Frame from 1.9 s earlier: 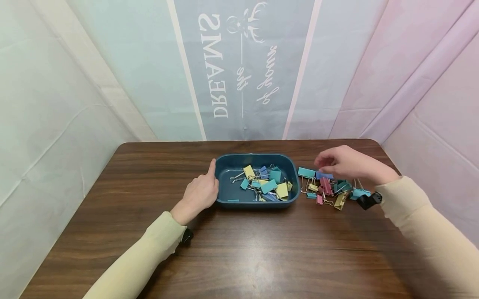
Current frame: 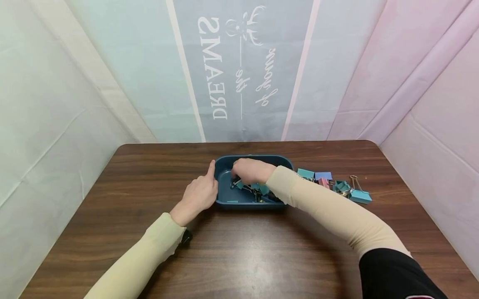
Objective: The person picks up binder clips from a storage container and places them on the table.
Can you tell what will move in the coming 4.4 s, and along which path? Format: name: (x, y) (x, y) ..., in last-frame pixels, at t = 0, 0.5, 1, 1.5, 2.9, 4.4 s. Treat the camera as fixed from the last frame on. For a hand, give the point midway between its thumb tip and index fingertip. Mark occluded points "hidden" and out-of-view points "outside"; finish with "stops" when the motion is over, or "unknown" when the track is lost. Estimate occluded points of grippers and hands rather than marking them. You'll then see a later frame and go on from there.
yellow binder clip: hidden hidden (257, 169) (301, 175) hidden hidden
right hand: (241, 181) (239, 177) (253, 168) (295, 171) (305, 175) (295, 172)

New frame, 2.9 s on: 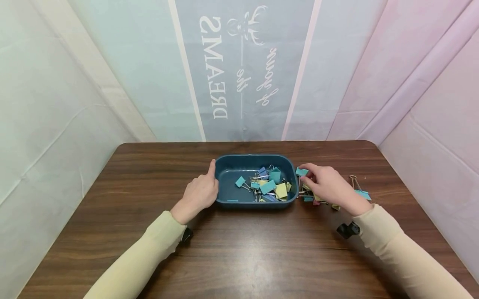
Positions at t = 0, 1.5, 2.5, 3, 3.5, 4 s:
left hand: (217, 169) (217, 169) (225, 170) (241, 177) (244, 185) (244, 186)
right hand: (305, 175) (295, 172) stops

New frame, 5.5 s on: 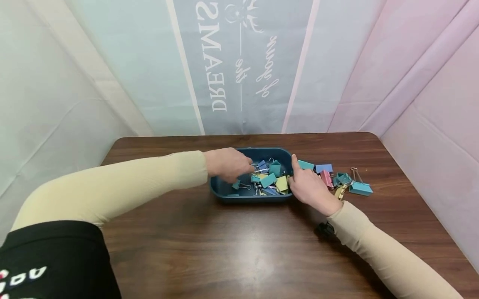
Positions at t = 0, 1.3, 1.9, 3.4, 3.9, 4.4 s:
medium teal binder clip: (236, 184) hidden (190, 165) (177, 184) stops
left hand: (247, 180) (236, 185) (192, 170) (203, 173) (256, 182) (273, 190)

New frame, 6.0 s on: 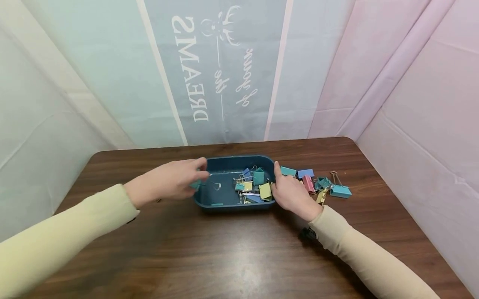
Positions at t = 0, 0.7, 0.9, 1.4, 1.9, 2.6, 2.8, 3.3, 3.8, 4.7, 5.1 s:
large teal binder clip: (197, 184) (148, 182) stops
small teal binder clip: (239, 187) (239, 187) (239, 187) (239, 187) (239, 187) (239, 187) (239, 187) hidden hidden (174, 168) (171, 175)
left hand: (202, 188) (152, 188) (152, 191) (155, 184) (196, 181) (244, 187) (247, 190) (250, 192) (242, 186) (177, 173) (174, 178)

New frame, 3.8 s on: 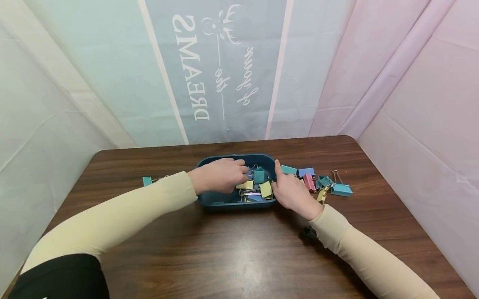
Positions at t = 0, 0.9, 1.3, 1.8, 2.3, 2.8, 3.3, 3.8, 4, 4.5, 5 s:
small teal binder clip: hidden (175, 167) (172, 174) (175, 176) stops
large teal binder clip: (259, 176) (259, 176) (259, 176) (259, 176) (259, 176) (259, 176) (260, 177) (259, 178) (258, 177) (247, 166) (202, 156)
left hand: (243, 185) (178, 171) (175, 177) (177, 179) (200, 168) (248, 172) (267, 179) (265, 181) (265, 180) (252, 163) (206, 156)

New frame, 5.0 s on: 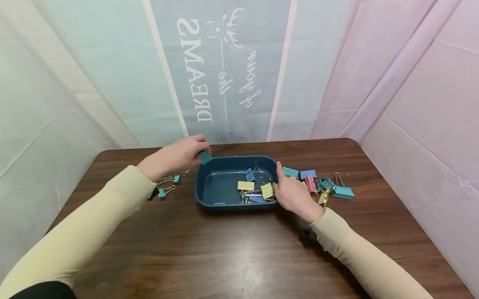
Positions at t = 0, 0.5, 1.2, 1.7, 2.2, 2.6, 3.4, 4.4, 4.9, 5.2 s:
large teal binder clip: (205, 157) (173, 164) (167, 174) (164, 173) (162, 173) stops
blue binder clip: (249, 174) (249, 174) (249, 174) (249, 174) (249, 174) (249, 174) hidden hidden (257, 179) (257, 180)
left hand: (208, 157) (177, 166) (167, 170) (189, 163) (235, 166) (257, 170) (262, 181) (256, 181) (264, 184) (262, 188)

